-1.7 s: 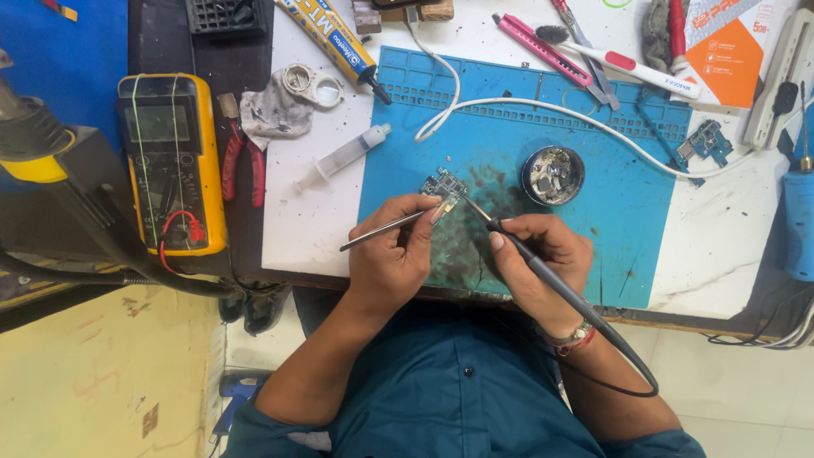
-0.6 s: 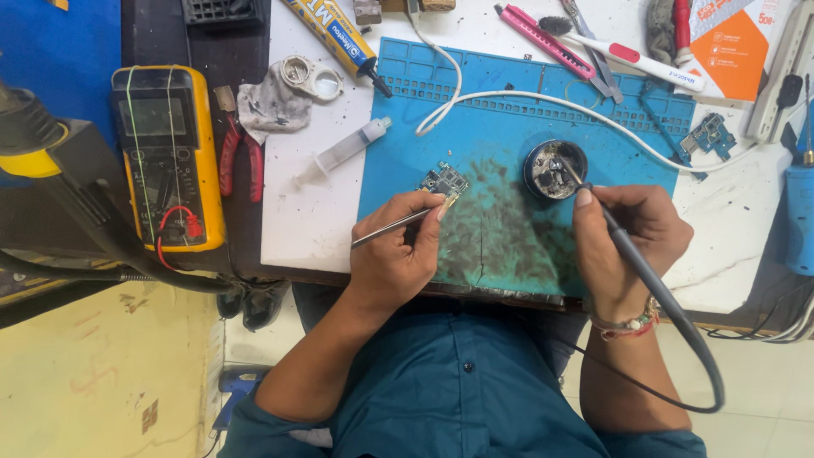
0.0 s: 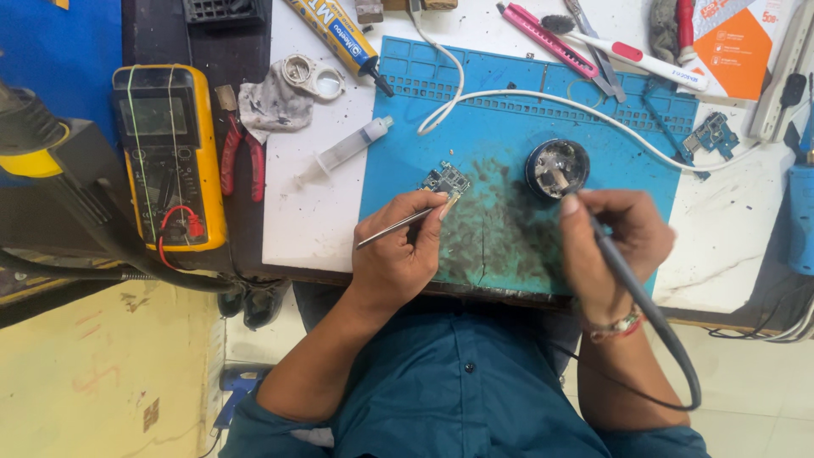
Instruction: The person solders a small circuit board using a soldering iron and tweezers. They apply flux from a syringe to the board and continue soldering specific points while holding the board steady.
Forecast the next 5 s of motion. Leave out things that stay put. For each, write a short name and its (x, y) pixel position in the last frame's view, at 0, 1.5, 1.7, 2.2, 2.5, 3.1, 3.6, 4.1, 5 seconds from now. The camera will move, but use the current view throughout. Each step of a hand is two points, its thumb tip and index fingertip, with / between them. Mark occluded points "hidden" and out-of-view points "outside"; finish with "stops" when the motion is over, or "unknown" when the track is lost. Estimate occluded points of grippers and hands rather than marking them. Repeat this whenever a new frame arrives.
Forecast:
soldering iron with dark handle: (612, 257) (538, 263) stops
right hand: (570, 200)/(579, 204) (497, 230)/(509, 225) stops

